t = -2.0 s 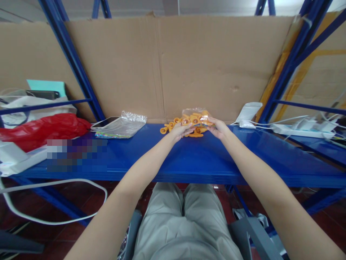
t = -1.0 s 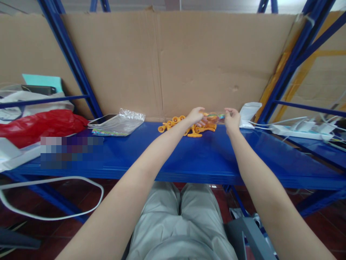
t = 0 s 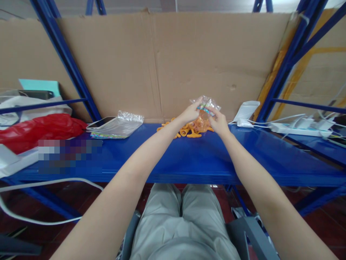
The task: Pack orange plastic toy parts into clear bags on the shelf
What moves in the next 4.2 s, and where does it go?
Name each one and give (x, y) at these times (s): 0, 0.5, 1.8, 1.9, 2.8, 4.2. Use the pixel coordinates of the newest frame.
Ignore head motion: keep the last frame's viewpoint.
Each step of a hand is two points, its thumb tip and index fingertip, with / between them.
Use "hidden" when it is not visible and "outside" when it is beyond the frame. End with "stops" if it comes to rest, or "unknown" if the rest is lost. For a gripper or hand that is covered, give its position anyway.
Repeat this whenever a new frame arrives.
clear plastic bag with colorful strip: (205, 113) (199, 110) (193, 93) (193, 99) (191, 121) (189, 122)
bunch of orange toy parts: (203, 123) (196, 122) (193, 126) stops
left hand: (203, 110)/(207, 96) (197, 100)/(197, 92) (180, 102)/(185, 103) (183, 109)/(187, 111) (178, 121)/(179, 123) (171, 120)/(175, 121)
right hand: (206, 113)/(203, 110) (206, 124)/(204, 125) (211, 111)/(201, 123) (214, 107)/(201, 119) (202, 120)/(204, 122) (203, 118)/(204, 119)

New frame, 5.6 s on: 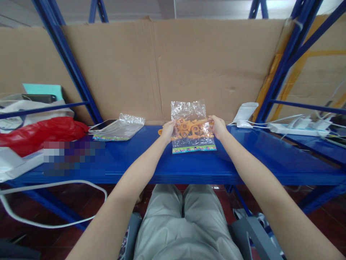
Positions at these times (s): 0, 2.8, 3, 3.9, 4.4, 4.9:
clear plastic bag with colorful strip: (191, 128) (205, 111) (204, 109) (144, 121) (122, 126) (123, 126)
left hand: (176, 119)/(179, 124) (195, 135)/(209, 125) (192, 132)/(205, 124) unknown

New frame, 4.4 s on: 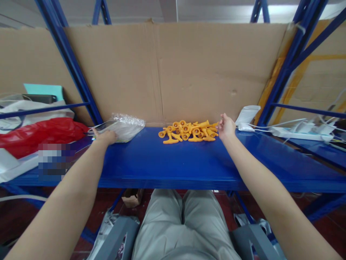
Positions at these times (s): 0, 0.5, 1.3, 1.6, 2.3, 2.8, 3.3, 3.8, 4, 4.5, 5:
left hand: (118, 131)/(118, 139) (112, 134)/(121, 135) (114, 133)/(120, 136) (131, 133)/(126, 132) (136, 133)/(132, 132) (172, 129)/(169, 129) (185, 139)/(186, 137) (183, 133)/(183, 133) (182, 129)/(183, 128) (180, 129)/(182, 129) (175, 120)/(174, 121)
right hand: (223, 110)/(221, 115) (222, 110)/(221, 116) (222, 110)/(221, 116) (221, 111)/(221, 116) (221, 111)/(221, 116) (217, 113)/(218, 117) (194, 141)/(196, 136) (193, 143)/(195, 140) (193, 142)/(194, 140) (195, 140)/(192, 139) (195, 141)/(191, 138)

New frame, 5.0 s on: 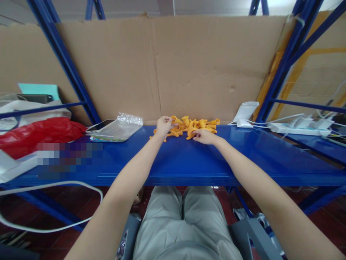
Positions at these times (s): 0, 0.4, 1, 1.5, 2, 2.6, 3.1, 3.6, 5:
orange toy pump barrel: (184, 121) (186, 120) (189, 118) (195, 124) (192, 123) (191, 122) (191, 121) (192, 121) (195, 123)
orange toy pump with T-handle: (191, 132) (191, 133) (195, 137) (199, 140) stops
left hand: (173, 118)/(172, 119) (178, 118)/(178, 120) (190, 131)/(195, 125) (181, 127)/(183, 119) (177, 125)/(180, 120) (176, 124)/(179, 118) (177, 124)/(178, 121) stops
right hand: (193, 138)/(189, 136) (192, 122)/(188, 131) (193, 122)/(190, 128) (197, 117)/(197, 123) (193, 123)/(192, 121) (192, 123)/(193, 121) (193, 125)/(194, 118) (194, 121)/(195, 118) (196, 128)/(194, 122)

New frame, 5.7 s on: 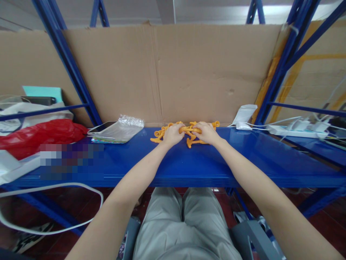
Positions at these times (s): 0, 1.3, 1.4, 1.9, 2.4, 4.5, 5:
small orange toy nozzle: hidden (222, 127) (223, 132) (223, 135) (222, 130) hidden (216, 124)
right hand: (193, 132)/(191, 129) (221, 122)/(223, 120) (225, 123)/(225, 123) (223, 127)/(223, 130) (219, 131)/(224, 127) unknown

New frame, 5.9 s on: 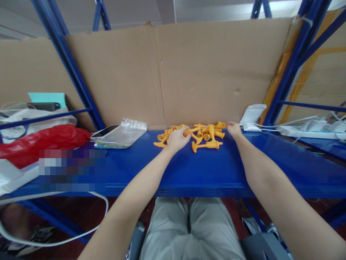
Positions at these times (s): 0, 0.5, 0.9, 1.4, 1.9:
orange T-handle screw plunger: (188, 131) (186, 129) (190, 121) (196, 122) hidden
left hand: (188, 134)/(188, 128) (183, 131)/(188, 126) (187, 128)/(187, 116) (195, 138)/(194, 142) (200, 136)/(196, 140)
right hand: (226, 125)/(223, 123) (198, 119)/(196, 121) (189, 132)/(188, 130) (192, 126)/(191, 127) unknown

